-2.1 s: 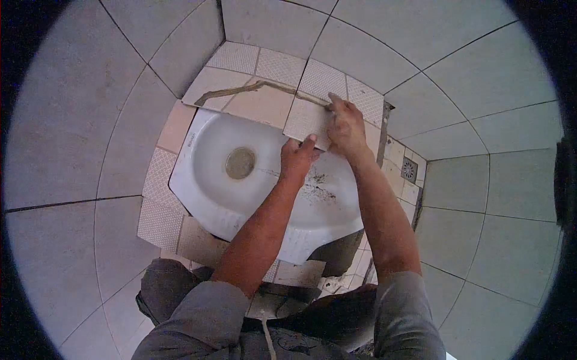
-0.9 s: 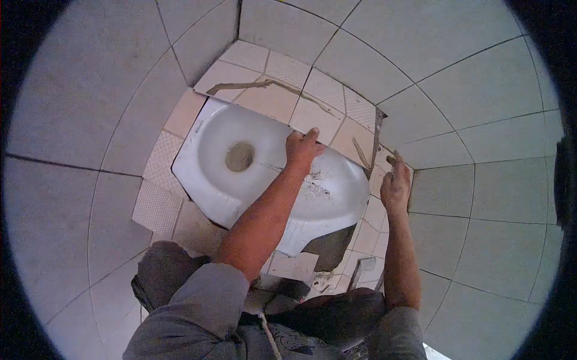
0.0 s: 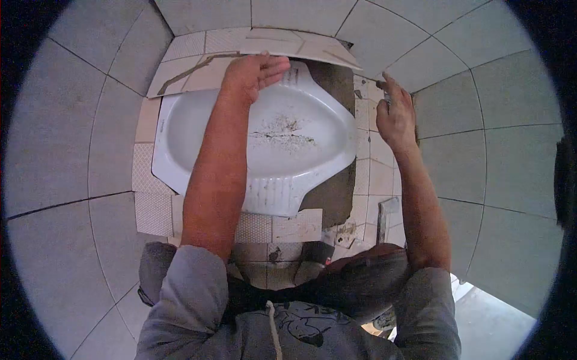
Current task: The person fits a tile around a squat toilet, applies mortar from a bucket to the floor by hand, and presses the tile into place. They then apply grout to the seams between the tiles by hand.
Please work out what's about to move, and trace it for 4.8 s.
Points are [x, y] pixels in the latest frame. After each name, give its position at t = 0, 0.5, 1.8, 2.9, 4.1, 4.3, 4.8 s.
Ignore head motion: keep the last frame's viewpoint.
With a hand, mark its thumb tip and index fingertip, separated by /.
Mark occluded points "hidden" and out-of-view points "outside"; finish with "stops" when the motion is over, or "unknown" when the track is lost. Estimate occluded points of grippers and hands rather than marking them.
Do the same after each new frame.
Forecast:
pink and white patterned tile: [302, 45] [295, 57] stops
left hand: [266, 53]/[276, 58] [266, 81]/[273, 85] [266, 81]/[275, 87] stops
right hand: [387, 102]/[387, 76] [367, 100]/[363, 71] [269, 68]/[262, 44] [264, 66]/[259, 44] [312, 67]/[312, 44] [315, 62]/[313, 39] [314, 61]/[307, 46]

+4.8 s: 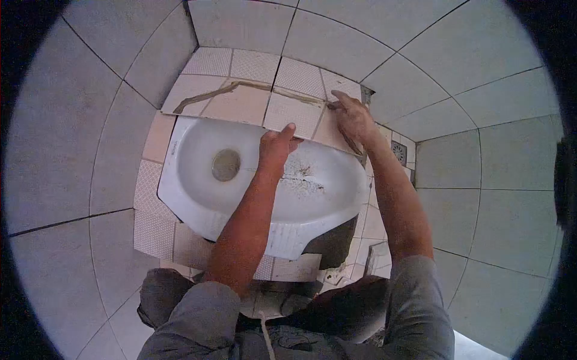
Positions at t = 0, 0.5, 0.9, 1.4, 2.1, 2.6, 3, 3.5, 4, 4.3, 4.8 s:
right hand: [340, 111]/[336, 93] [350, 126]/[348, 109] [334, 111]/[325, 89] [347, 122]/[343, 105] [368, 153]/[367, 134] [371, 159]/[369, 136] [348, 137]/[348, 110] [325, 113]/[324, 87] [297, 106]/[294, 79] [289, 101]/[287, 73] [400, 148]/[414, 135]

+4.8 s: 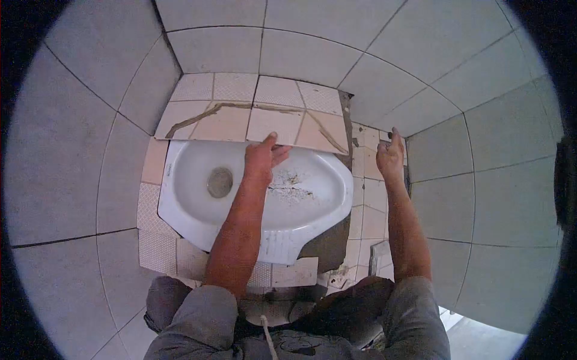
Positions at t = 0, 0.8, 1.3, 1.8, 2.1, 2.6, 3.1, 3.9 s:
pink and white patterned tile: [300, 112] [310, 104] [304, 111] [300, 113] stops
left hand: [275, 135]/[277, 143] [276, 115]/[280, 119] [272, 133]/[276, 137] [269, 140]/[275, 147] stops
right hand: [382, 145]/[395, 130] [385, 156]/[398, 138] [366, 147]/[375, 126] [308, 123]/[306, 97] [297, 120]/[291, 99] [264, 120]/[261, 94] [270, 121]/[269, 98] [306, 123]/[310, 101]

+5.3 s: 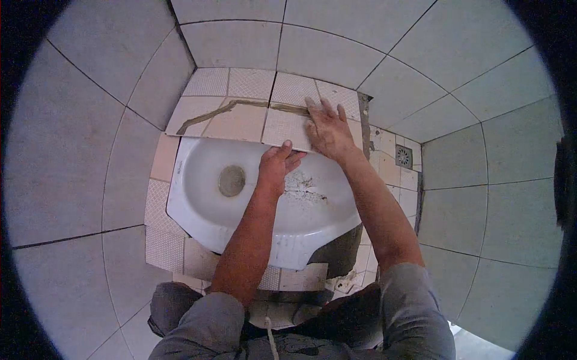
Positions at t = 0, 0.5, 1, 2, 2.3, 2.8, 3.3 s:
right hand: [309, 125]/[310, 100] [333, 127]/[337, 102] [334, 127]/[336, 104] [344, 129]/[347, 108] [341, 128]/[343, 107] [345, 126]/[347, 105] [351, 140]/[348, 120]

